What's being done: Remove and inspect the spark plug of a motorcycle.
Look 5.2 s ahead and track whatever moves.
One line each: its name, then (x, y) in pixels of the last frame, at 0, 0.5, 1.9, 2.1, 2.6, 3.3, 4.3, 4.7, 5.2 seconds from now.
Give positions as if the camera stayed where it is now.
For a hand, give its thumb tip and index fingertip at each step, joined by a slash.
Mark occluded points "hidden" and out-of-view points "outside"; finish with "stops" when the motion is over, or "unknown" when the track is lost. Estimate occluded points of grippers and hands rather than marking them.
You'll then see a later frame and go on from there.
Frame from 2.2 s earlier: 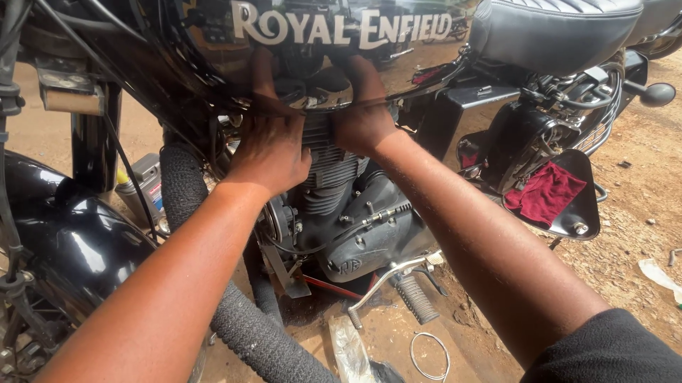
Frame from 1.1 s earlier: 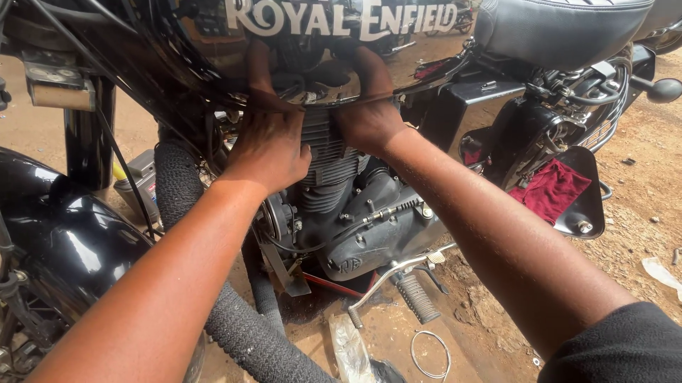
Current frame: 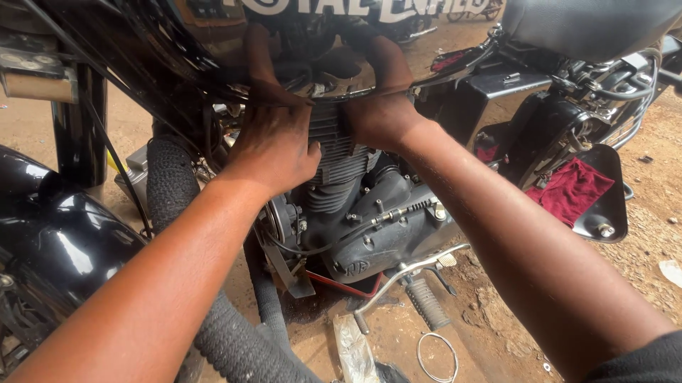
left hand: (311, 145)/(301, 96) (310, 147)/(300, 97) (312, 144)/(301, 81) (312, 144)/(299, 79) (311, 143)/(299, 78) (311, 142)/(298, 77) (312, 143)/(299, 88) (314, 144)/(302, 79) (305, 139)/(297, 90)
right hand: (339, 91)/(350, 33) (345, 88)/(350, 41) (350, 96)/(336, 61) (347, 102)/(329, 63) (348, 102)/(328, 66) (352, 106)/(335, 81) (354, 113)/(347, 103) (353, 109)/(336, 85) (331, 81)/(348, 23)

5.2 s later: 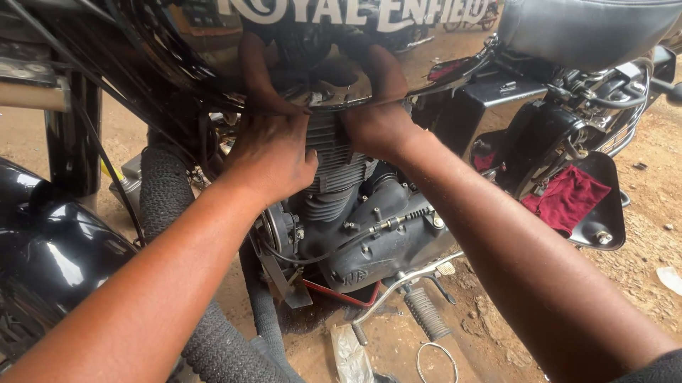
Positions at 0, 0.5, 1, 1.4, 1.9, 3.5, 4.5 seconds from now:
left hand: (307, 154)/(299, 106) (309, 157)/(300, 113) (308, 153)/(298, 103) (309, 160)/(294, 100) (306, 160)/(293, 109) (313, 171)/(305, 112) (304, 171)/(296, 125)
right hand: (333, 98)/(350, 44) (339, 110)/(351, 59) (348, 118)/(359, 74) (338, 120)/(342, 80) (340, 114)/(344, 76) (429, 295)/(433, 271) (344, 139)/(341, 109)

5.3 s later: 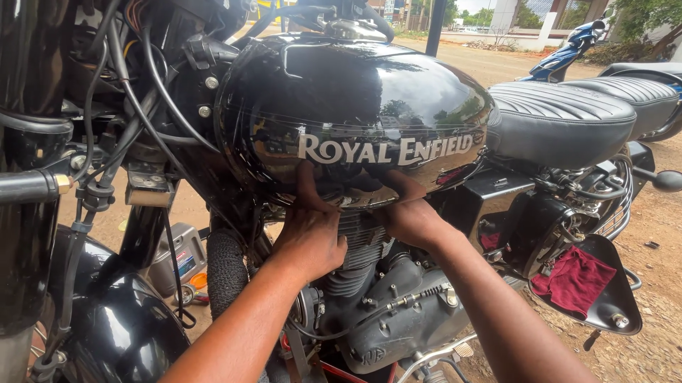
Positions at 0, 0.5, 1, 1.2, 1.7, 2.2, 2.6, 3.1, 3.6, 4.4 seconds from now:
left hand: (340, 240)/(330, 206) (338, 239)/(326, 197) (336, 242)/(324, 198) (337, 242)/(330, 194) (338, 241)/(329, 194) (339, 239)/(331, 190) (341, 236)/(328, 194) (338, 239)/(325, 206) stops

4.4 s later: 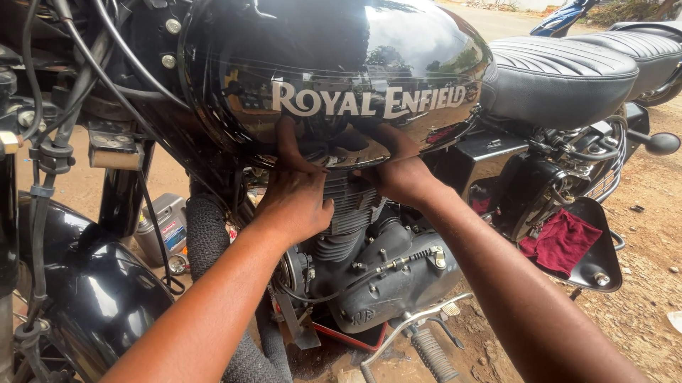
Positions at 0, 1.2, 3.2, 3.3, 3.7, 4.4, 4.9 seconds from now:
long screwdriver with green handle: hidden hidden hidden (497, 333) (414, 240) (400, 232) (357, 256)
left hand: (328, 202)/(313, 163) (328, 206)/(320, 165) (325, 211)/(337, 165) (325, 209)/(338, 165) (325, 209)/(335, 165) (326, 212)/(336, 167) (329, 208)/(332, 171)

